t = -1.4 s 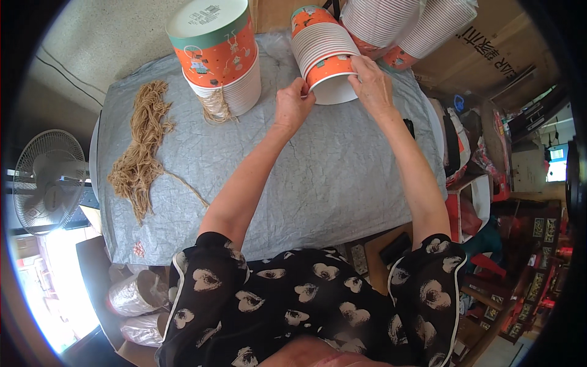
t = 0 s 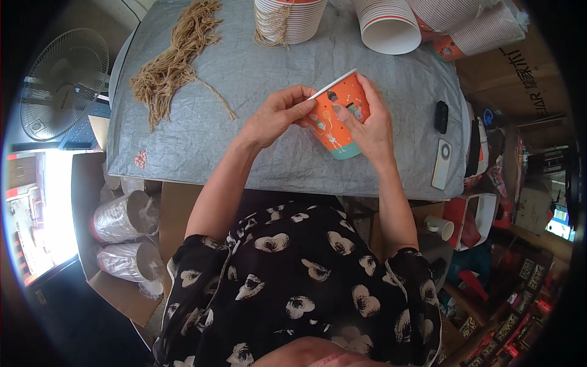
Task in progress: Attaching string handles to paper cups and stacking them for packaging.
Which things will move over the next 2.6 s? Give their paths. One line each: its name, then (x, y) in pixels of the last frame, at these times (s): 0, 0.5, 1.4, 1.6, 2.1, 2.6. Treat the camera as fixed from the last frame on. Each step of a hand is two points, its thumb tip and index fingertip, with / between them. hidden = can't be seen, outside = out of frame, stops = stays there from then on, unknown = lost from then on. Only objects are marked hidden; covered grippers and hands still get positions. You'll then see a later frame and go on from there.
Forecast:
orange paper cup with teal base: (342, 115) (336, 116) (337, 115) (331, 118) (347, 105) (323, 67)
left hand: (314, 100)/(322, 102) (322, 99)/(322, 104) (313, 103)/(315, 100) (295, 100)/(301, 96) (139, 143)/(141, 141) (139, 149)/(134, 149)
right hand: (337, 107)/(363, 75) (333, 110)/(357, 78) (330, 109)/(358, 76) (334, 107)/(351, 69) (371, 98)/(380, 87) (346, 92)/(354, 84)

